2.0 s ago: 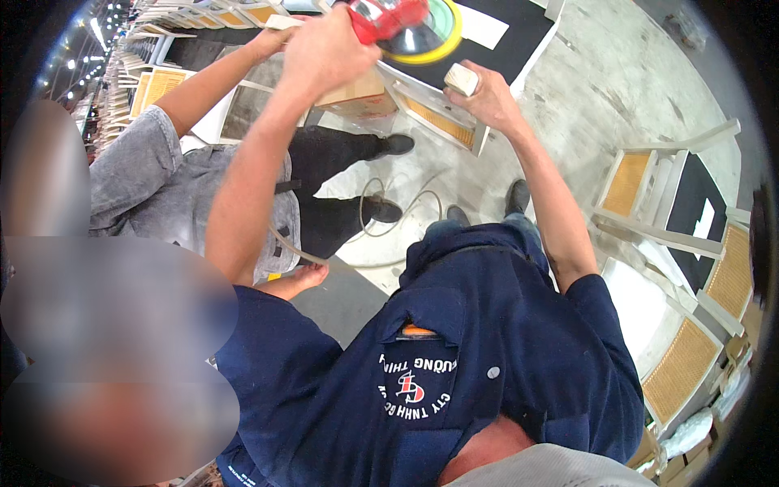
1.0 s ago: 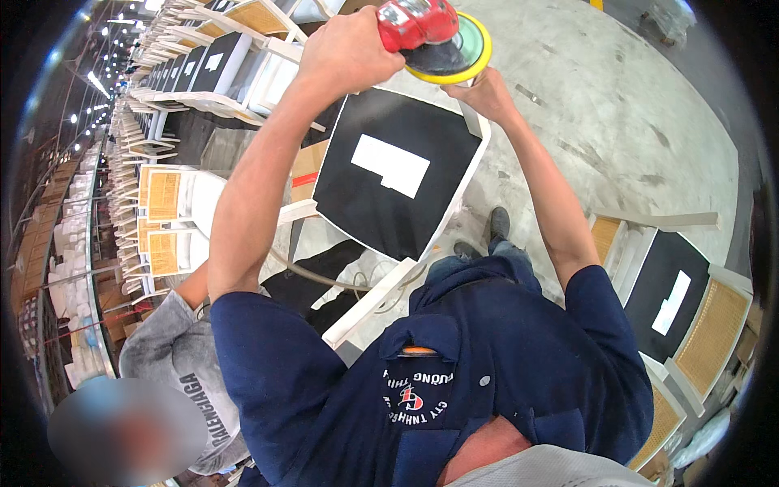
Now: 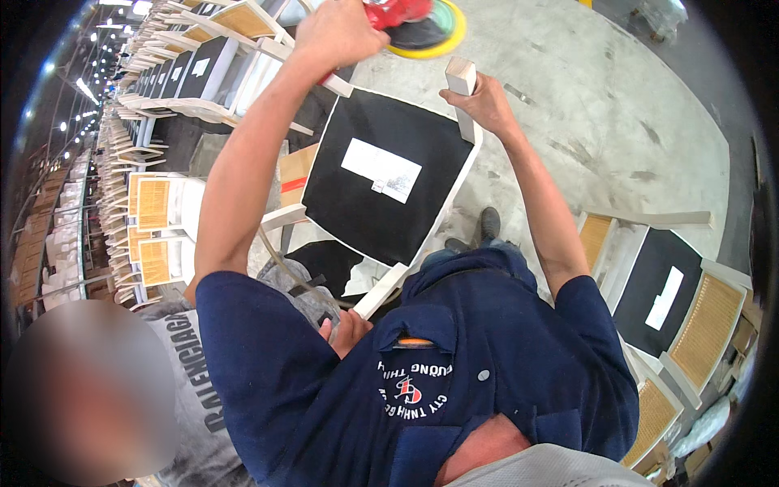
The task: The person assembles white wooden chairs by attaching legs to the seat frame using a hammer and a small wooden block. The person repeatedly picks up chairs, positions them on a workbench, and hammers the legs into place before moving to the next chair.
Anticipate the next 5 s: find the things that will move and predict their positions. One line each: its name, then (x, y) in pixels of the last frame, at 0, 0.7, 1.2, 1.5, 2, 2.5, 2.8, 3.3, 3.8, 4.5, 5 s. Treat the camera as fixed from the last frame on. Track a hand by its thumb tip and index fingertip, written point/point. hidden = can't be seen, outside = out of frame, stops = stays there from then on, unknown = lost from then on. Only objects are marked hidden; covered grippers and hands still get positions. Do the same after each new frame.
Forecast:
red air sander with yellow disc: (411, 19) (198, 79) (236, 47) (223, 57) (221, 62) (203, 73) (164, 170) (161, 281) (178, 302) (203, 307) (201, 370)
left hand: (377, 37)/(356, 15) (206, 104)/(195, 107) (229, 68)/(220, 71) (214, 70)/(206, 75) (214, 75)/(206, 81) (205, 96)/(198, 103) (175, 176)/(174, 186) (180, 274)/(180, 281) (204, 298)/(200, 304) (220, 300)/(213, 305) (231, 353)/(225, 358)
right hand: (445, 96)/(454, 83) (465, 50)/(445, 41) (290, 74)/(290, 59) (291, 75)/(288, 61) (291, 74)/(291, 61) (291, 75)/(290, 60) (299, 62)/(301, 49) (256, 217)/(237, 200) (251, 250)/(246, 236) (267, 263)/(260, 248) (310, 271)/(296, 255)

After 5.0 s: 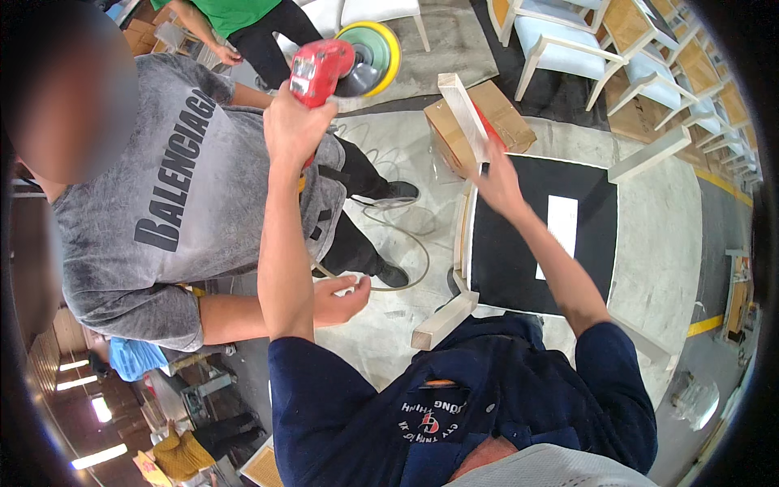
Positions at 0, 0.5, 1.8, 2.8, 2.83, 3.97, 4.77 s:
red air sander with yellow disc: (341, 67) (354, 118) (430, 218) hidden hidden hidden hidden
white wooden chair with cane back: (542, 235) (550, 223) (574, 227) (725, 266) (743, 281) hidden hidden
left hand: (330, 101)/(309, 92) (314, 153)/(289, 142) (544, 329)/(547, 300) unknown
right hand: (468, 171)/(478, 146) (448, 316)/(445, 280) (746, 223)/(732, 221) unknown

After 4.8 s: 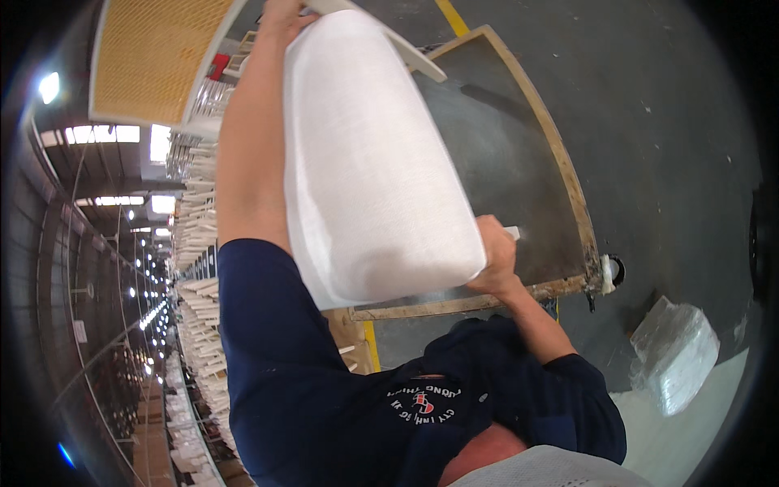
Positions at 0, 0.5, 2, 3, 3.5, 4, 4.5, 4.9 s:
white wooden chair with cane back: (371, 170) (365, 158) (296, 217) (362, 143) (359, 127) (348, 134) (350, 140) (322, 152)
left hand: outside (275, 282)/(255, 269) (309, 236)/(299, 229) (320, 237)/(306, 230) (323, 237)/(312, 229) (317, 239)/(305, 230) (317, 240)/(301, 231) (306, 251)/(304, 239)
right hand: (445, 258)/(458, 229) (451, 199)/(463, 171) (477, 167)/(483, 144) (459, 150)/(485, 119) (466, 149)/(489, 117) (460, 167)/(480, 139) (461, 171)/(487, 144) (342, 151)/(350, 27)

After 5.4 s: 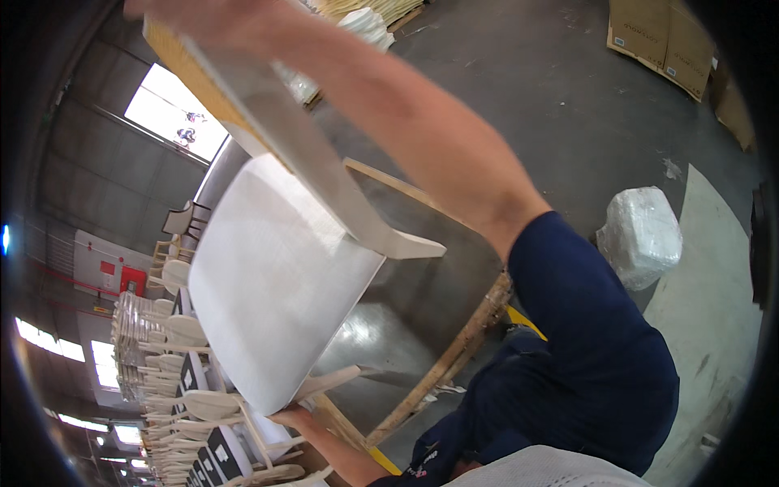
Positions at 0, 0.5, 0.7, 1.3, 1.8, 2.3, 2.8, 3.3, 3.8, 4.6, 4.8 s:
white wooden chair with cane back: (280, 274) (353, 330) (432, 367) (599, 283) (650, 181) (641, 202) stops
rolled white cloth applicator: hidden hidden hidden hidden (552, 225) (552, 225) (520, 222) (521, 209) (596, 83) (613, 76) (607, 77)
left hand: (257, 404)/(255, 386) (263, 471)/(265, 448) (189, 475)/(187, 437) unknown
right hand: (150, 35)/(188, 9) (507, 340)/(479, 337) (544, 339)/(520, 332) (668, 245)/(643, 236) (686, 251)/(666, 246) (664, 287)/(653, 284) (646, 300)/(640, 304) (614, 126)/(621, 105) (609, 124)/(617, 112) (596, 126)/(601, 117) (595, 127)/(600, 115)

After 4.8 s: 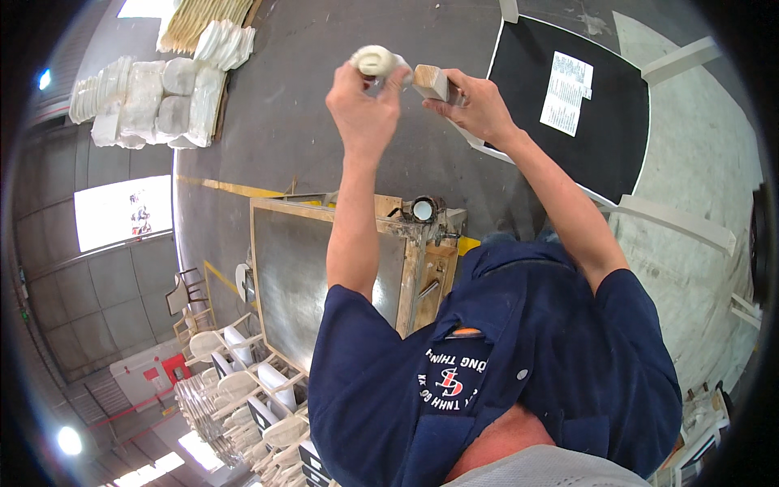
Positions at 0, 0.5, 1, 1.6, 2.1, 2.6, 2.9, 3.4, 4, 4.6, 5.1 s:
rolled white cloth applicator: (379, 63) (381, 40) outside outside outside hidden hidden hidden hidden (755, 245) (434, 252)
left hand: (415, 74)/(393, 68) (401, 51)/(381, 46) outside outside outside unknown
right hand: (427, 107)/(433, 78) (522, 164)/(521, 140) (658, 252)/(668, 237) (701, 247)/(707, 241) (698, 239)/(706, 233) (691, 234)/(702, 227) (692, 232)/(702, 227) (695, 227)/(703, 222) (697, 209)/(702, 200) (681, 203)/(692, 197) (558, 358)/(558, 362)

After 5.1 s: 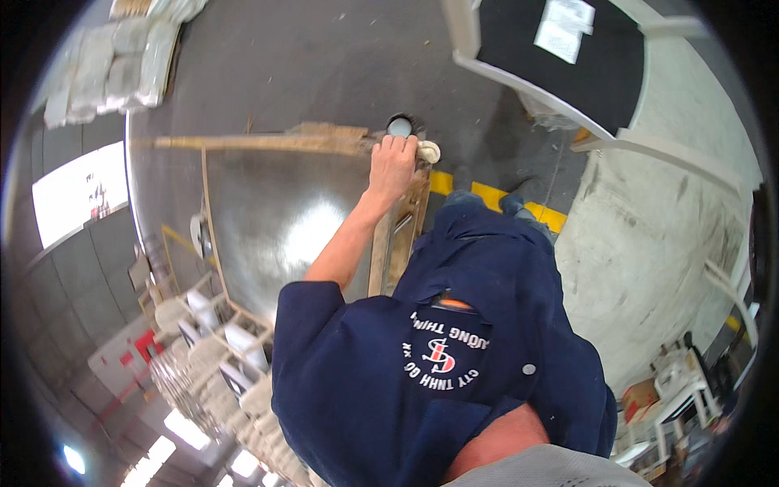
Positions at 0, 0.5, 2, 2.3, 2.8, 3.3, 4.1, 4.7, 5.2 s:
rolled white cloth applicator: (424, 151) (406, 135) (405, 135) (406, 138) (406, 138) hidden hidden hidden hidden
left hand: (413, 152)/(415, 142) (400, 130)/(399, 132) (391, 131)/(392, 131) (390, 137)/(397, 123) (531, 221)/(527, 213) (585, 179)/(574, 177) (684, 173)/(678, 169) (710, 194)/(706, 189) (730, 233)/(727, 229)
right hand: (544, 295)/(543, 300) (585, 227)/(587, 221) (548, 292)/(548, 290) (542, 289)/(540, 289) (560, 260)/(557, 258) (593, 300)/(592, 290) (669, 282)/(664, 277) (654, 274)/(651, 276) (706, 304)/(703, 300)

